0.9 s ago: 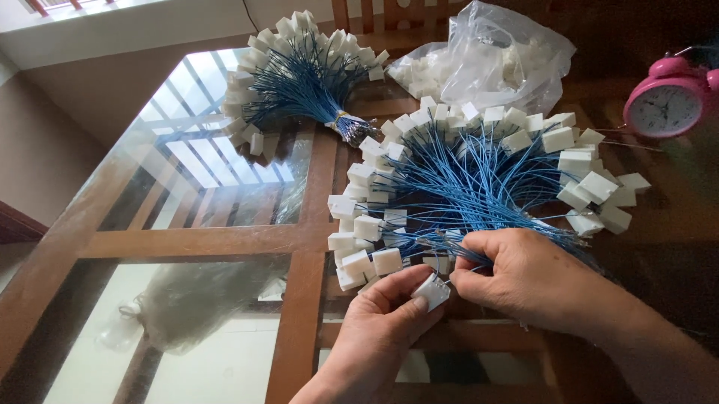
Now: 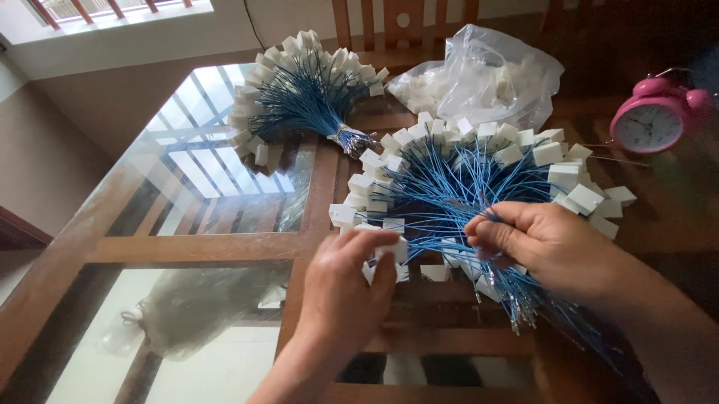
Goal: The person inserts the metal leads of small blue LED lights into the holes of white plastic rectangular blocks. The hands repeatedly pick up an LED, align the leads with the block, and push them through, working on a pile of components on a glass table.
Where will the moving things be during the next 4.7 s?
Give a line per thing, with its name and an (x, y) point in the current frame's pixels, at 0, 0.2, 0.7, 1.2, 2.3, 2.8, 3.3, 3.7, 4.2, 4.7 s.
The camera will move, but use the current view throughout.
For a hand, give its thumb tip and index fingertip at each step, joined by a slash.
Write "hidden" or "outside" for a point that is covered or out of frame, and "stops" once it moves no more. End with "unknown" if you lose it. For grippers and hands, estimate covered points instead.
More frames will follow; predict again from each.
white plastic block: (391, 250) (364, 235) (354, 244) stops
white plastic block: (436, 273) (436, 273) (436, 273) hidden (425, 249) (429, 246) (429, 246) (427, 242) (439, 245) (452, 270)
small bunch of blue wires with metal leads: (494, 221) (512, 205) (502, 235) (493, 252) (494, 254) (476, 237) (471, 233) (467, 229) (476, 219) (480, 221)
left hand: (387, 255)/(396, 237) (358, 233)/(368, 221) (424, 298)/(427, 290) (454, 259)/(439, 255) (426, 256)/(433, 231) (439, 238)/(445, 234) (434, 236)/(440, 232) (431, 244)/(425, 222) (436, 249)/(441, 230) (450, 277)/(451, 261)
right hand: (478, 228)/(464, 239) (498, 211)/(478, 218) (482, 240)/(488, 259) (479, 250)/(481, 268) (481, 251)/(489, 269) (464, 237)/(475, 249) (468, 224)/(466, 238) (456, 234)/(463, 247) (465, 221)/(458, 234) (463, 226)/(462, 236)

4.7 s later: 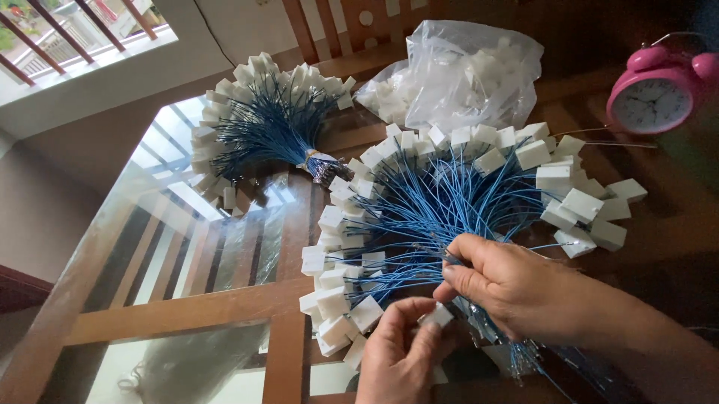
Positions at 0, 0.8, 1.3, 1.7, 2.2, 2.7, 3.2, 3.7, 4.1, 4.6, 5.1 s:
white plastic block: (438, 318) (422, 311) stops
small bunch of blue wires with metal leads: (461, 263) (471, 272) (470, 264) (463, 262) (462, 263) (455, 268) (454, 271) (453, 272) (451, 277) (453, 281) (448, 287)
left hand: (437, 326)/(438, 303) (419, 322)/(407, 289) (425, 314)/(409, 278) (422, 318)/(406, 280) (421, 324)/(404, 285) (426, 320)/(406, 284) (425, 319)/(409, 283) (422, 314)/(407, 280) stops
right hand: (440, 272)/(443, 280) (455, 293)/(479, 299) (458, 285)/(476, 291) (458, 283)/(470, 285) (457, 293)/(470, 289) (450, 291)/(463, 297) (448, 297)/(459, 298) (449, 302)/(460, 302) (442, 298)/(455, 303) (444, 303)/(458, 308) (441, 307)/(450, 304)

